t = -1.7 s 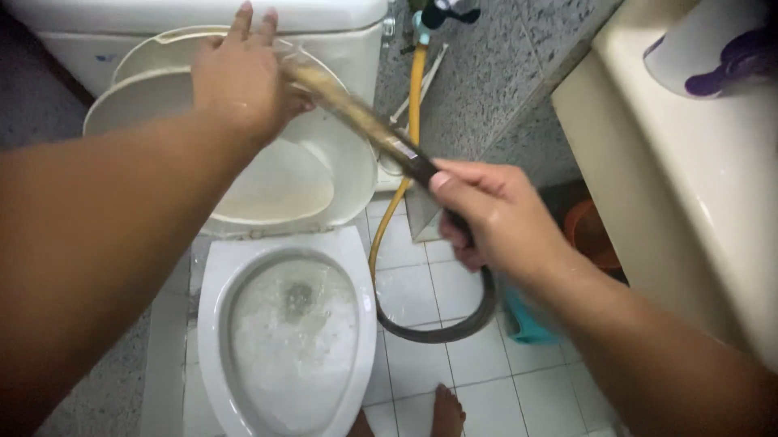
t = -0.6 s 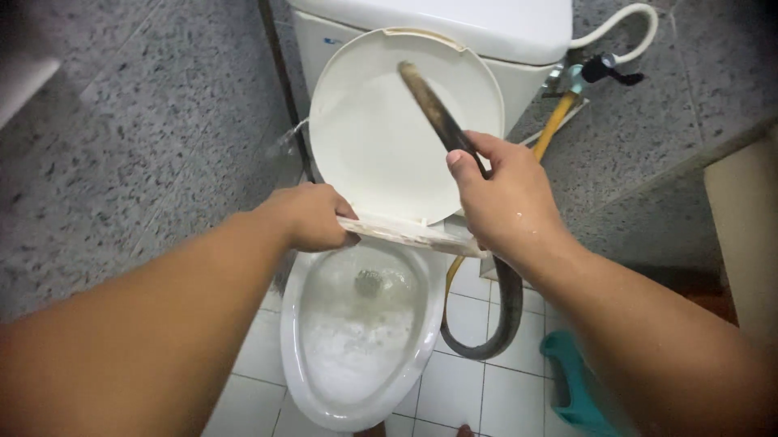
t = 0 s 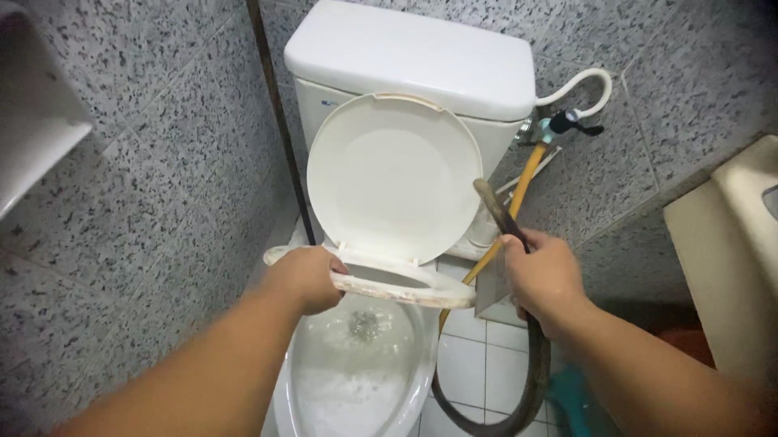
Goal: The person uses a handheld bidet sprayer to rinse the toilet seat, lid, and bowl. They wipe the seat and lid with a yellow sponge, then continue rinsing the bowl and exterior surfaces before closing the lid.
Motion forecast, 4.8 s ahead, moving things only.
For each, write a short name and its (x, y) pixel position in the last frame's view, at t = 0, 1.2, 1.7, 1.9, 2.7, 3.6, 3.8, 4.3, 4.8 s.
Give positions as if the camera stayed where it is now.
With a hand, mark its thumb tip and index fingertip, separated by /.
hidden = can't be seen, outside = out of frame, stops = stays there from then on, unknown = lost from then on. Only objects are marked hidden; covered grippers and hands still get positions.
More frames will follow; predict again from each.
yellow and black rubber hose: (539, 364) (568, 407) (546, 331) (565, 350) (605, 352) (591, 332) (612, 383) (580, 389) (569, 432)
white toilet seat: (374, 277) (372, 276) (379, 275) (379, 277) (383, 203) (384, 178) (396, 174) stops
left hand: (336, 292)/(346, 280) (325, 299)/(347, 285) (326, 290)/(347, 274) (331, 290)/(348, 274) (392, 157)/(384, 153) (396, 138)/(409, 101) (402, 161)/(411, 116) (344, 153)/(355, 156) (364, 162)/(382, 176)
right hand: (505, 233)/(506, 232) (489, 262)/(496, 267) (482, 191)/(477, 187) (464, 225)/(453, 227) (544, 230)/(517, 245) (547, 217)/(541, 246) (545, 235)/(548, 258) (497, 280)/(516, 318) (462, 260)/(472, 301)

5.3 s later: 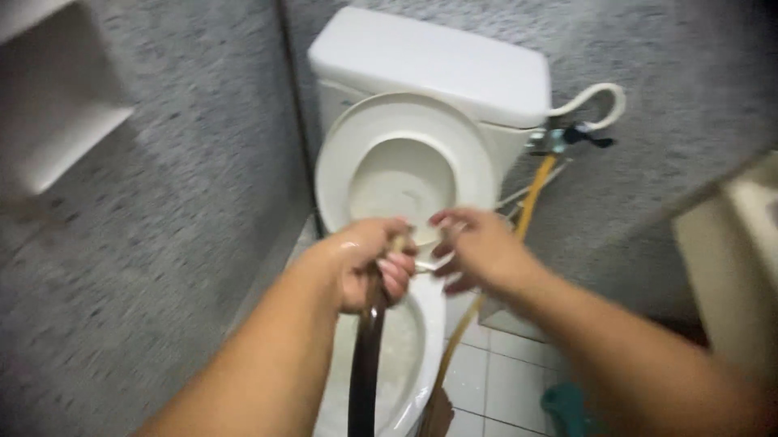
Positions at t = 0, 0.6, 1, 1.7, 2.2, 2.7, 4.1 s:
yellow and black rubber hose: (363, 382) outside outside (426, 270) (443, 227) (441, 227) outside
left hand: (408, 226)/(408, 249) (419, 340)/(413, 391) (407, 332)/(400, 372) (461, 187)/(470, 210) (477, 167)/(492, 189) (473, 165)/(490, 188) (359, 391)/(379, 382)
right hand: (442, 218)/(435, 226) (395, 297)/(385, 305) (398, 337)/(403, 338) (513, 161)/(500, 165) (550, 81)/(533, 116) (538, 106)/(525, 148) outside

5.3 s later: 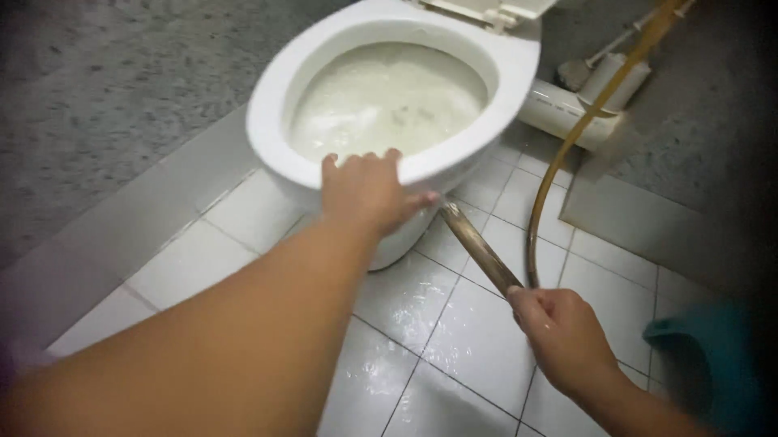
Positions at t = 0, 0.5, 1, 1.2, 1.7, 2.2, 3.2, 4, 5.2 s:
yellow and black rubber hose: (501, 277) (492, 284) (527, 285) (572, 399) (561, 378) (570, 377) (621, 276) (547, 386) (291, 415)
left hand: (432, 189)/(392, 164) (411, 209)/(377, 188) (435, 202)/(420, 170) (436, 202)/(420, 170) (424, 204)/(441, 148) (438, 204)/(445, 150) (439, 207)/(444, 154) (383, 223)/(353, 206) (232, 248)/(245, 233)
right hand: (508, 290)/(523, 337) (500, 302)/(504, 336) (530, 294)/(532, 334) (547, 279)/(550, 327) (509, 265)/(516, 308) (508, 262)/(512, 298) (666, 129)/(635, 173) (436, 301)/(453, 335) (274, 290)/(275, 295)

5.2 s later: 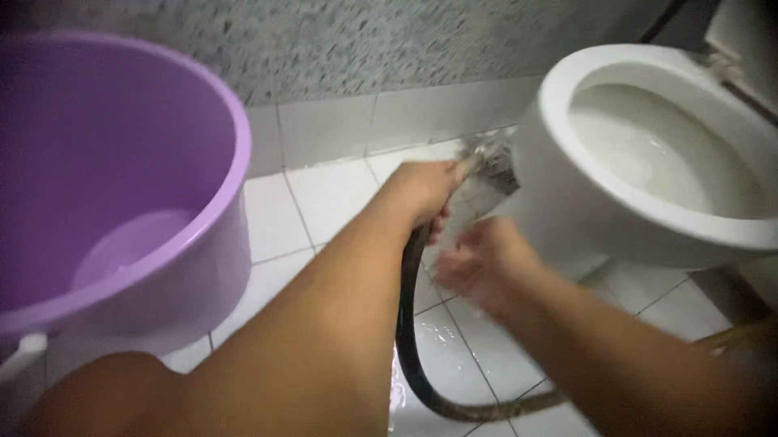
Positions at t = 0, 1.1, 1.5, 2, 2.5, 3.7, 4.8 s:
yellow and black rubber hose: (410, 358) (508, 347) (494, 325) (738, 298) outside outside hidden
left hand: (464, 173)/(471, 169) (519, 103)/(477, 123) (515, 129)/(511, 159) (565, 87)/(564, 105) (552, 125)/(555, 129) (568, 170)/(560, 154) (714, 221)/(659, 227)
right hand: (466, 236)/(454, 242) (519, 197)/(500, 195) (526, 164)/(505, 186) (714, 119)/(688, 123) outside outside unknown

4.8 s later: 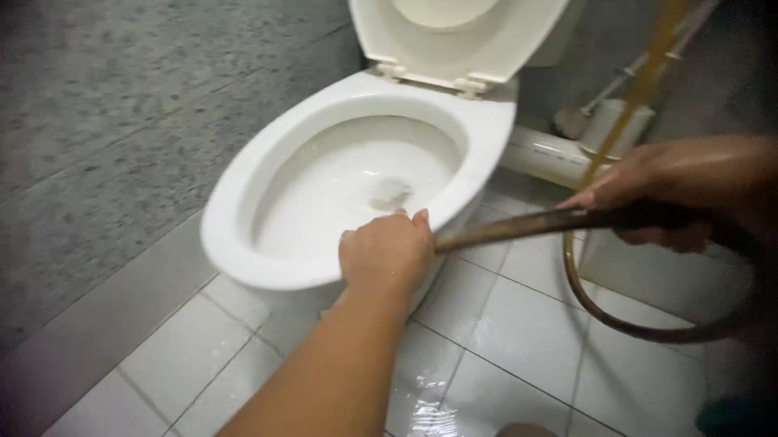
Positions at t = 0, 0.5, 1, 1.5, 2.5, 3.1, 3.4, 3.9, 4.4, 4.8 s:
yellow and black rubber hose: hidden hidden outside (678, 266) (534, 256) (554, 228) (641, 211) (505, 271) (390, 344) (355, 298)
left hand: (419, 214)/(404, 233) (459, 216)/(445, 180) (466, 207)/(435, 190) (375, 212)/(370, 210) (257, 228)/(248, 183) (271, 229)/(242, 178) (263, 226)/(244, 180) (292, 171)/(301, 170) (304, 176)/(321, 182) (381, 156)/(389, 186)

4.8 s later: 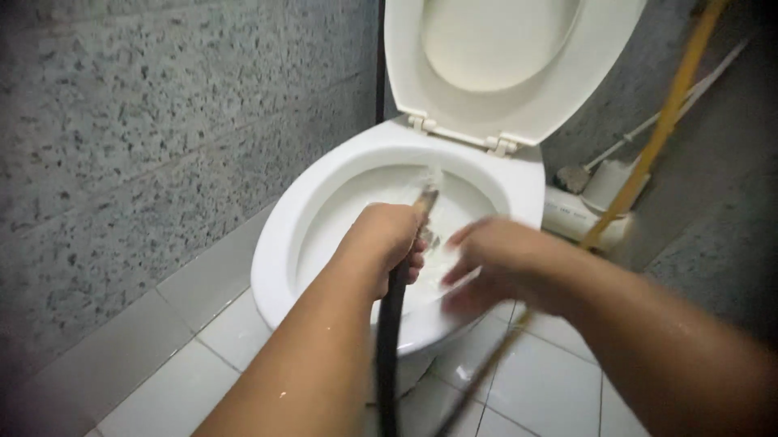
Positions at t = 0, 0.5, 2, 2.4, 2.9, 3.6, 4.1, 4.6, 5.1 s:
yellow and black rubber hose: (388, 352) (386, 316) (372, 378) (483, 378) (585, 324) (547, 282) (612, 255) (625, 267) (689, 365)
left hand: (418, 205)/(424, 235) (479, 249)/(475, 271) (317, 220)/(334, 239) (286, 179)/(307, 188) (297, 195)/(299, 190) (493, 372)/(446, 333) (469, 359)/(430, 318) (441, 316)/(415, 298) (322, 234)/(329, 248)
right hand: (454, 255)/(456, 256) (501, 220)/(490, 217) (349, 273)/(345, 292) (372, 249)/(371, 250) (499, 206)/(487, 228) (515, 125)/(505, 143) (655, 40)/(636, 60) (574, 98)/(536, 124) (518, 281)/(505, 305)

